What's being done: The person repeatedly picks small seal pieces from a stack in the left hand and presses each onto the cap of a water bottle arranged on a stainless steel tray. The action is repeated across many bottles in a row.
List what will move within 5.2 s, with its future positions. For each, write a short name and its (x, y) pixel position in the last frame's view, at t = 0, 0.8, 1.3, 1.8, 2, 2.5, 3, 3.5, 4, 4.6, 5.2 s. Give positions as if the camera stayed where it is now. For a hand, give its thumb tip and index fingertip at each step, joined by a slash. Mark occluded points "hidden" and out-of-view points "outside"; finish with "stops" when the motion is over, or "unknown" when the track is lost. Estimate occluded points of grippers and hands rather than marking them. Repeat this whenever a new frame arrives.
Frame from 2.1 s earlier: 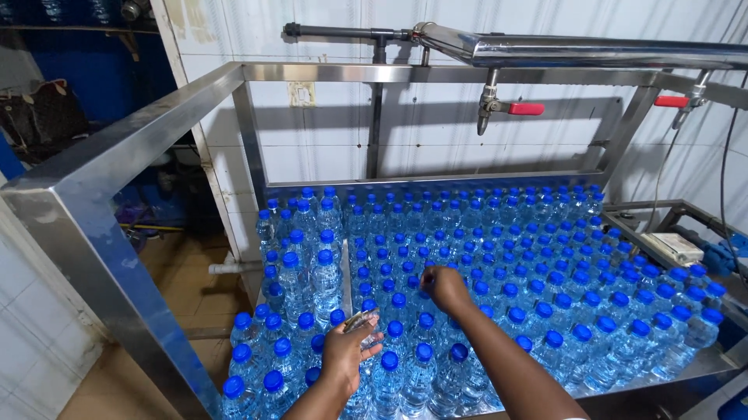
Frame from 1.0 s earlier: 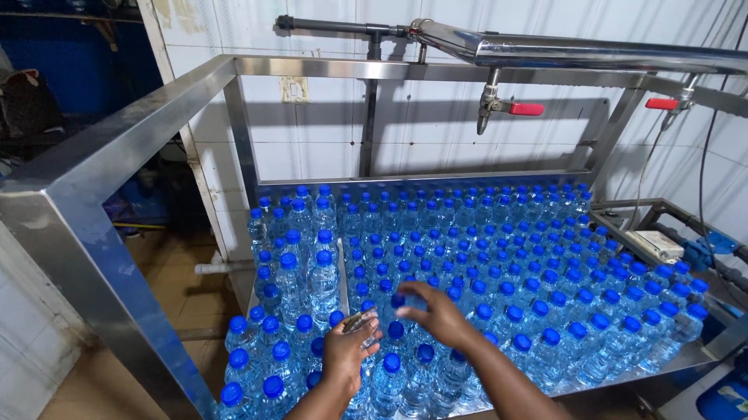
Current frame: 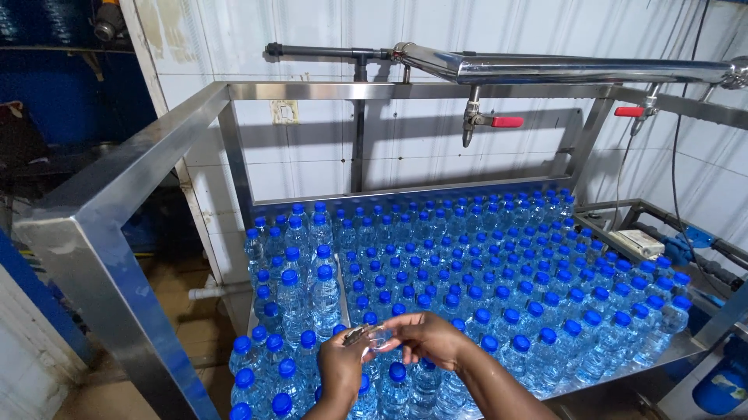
stack of clear plastic seals: (359, 337) (329, 339) (340, 340) (336, 344) (343, 345) (337, 340) (335, 342) (325, 346) (318, 347) (318, 343) (313, 349)
single clear plastic seal: hidden hidden hidden hidden hidden hidden (353, 346) (380, 318) (378, 306) hidden hidden
left hand: (372, 334)/(370, 327) (341, 337)/(344, 328) (350, 341)/(354, 319) (346, 345)/(351, 341) (353, 343)/(357, 337) (354, 339)/(349, 336) (352, 340)/(347, 337) (340, 343)/(338, 340) (332, 341)/(332, 341) stops
right hand: (394, 333)/(381, 329) (390, 309)/(389, 287) (353, 345)/(355, 339) (354, 339)/(355, 343) (360, 342)/(362, 342) (355, 349)/(362, 331) (362, 346)/(359, 347) (378, 321)/(376, 313) (377, 304)/(373, 302) (390, 338)/(360, 311) (376, 343)/(360, 304)

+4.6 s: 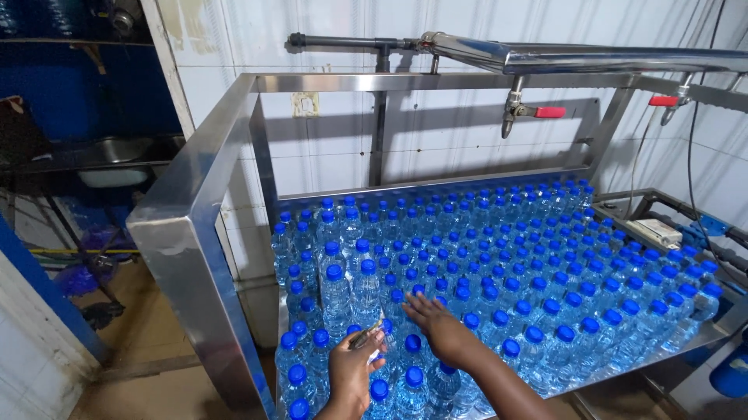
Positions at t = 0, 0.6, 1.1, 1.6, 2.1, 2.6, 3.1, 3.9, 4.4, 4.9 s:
stack of clear plastic seals: (366, 337) (361, 344) (362, 343) (366, 342) (375, 344) (382, 348) (382, 349) (362, 338) (375, 346) (362, 337)
single clear plastic seal: hidden hidden hidden hidden (401, 335) (404, 345) (405, 348) (415, 341) hidden hidden
left hand: (381, 333)/(379, 329) (378, 337)/(375, 334) (379, 335)/(375, 331) (383, 337)/(377, 332) (393, 341)/(390, 335) (398, 345)/(401, 344) (398, 345)/(401, 337) (382, 335)/(378, 334) (377, 332)/(379, 334) (368, 334)/(371, 327)
right hand: (432, 331)/(400, 305) (417, 336)/(397, 297) (419, 331)/(398, 307) (396, 322)/(394, 314) (404, 335)/(409, 335) (422, 338)/(408, 346) (428, 347)/(405, 346) (408, 340)/(410, 338) (408, 365)/(402, 329) (415, 364)/(404, 332)

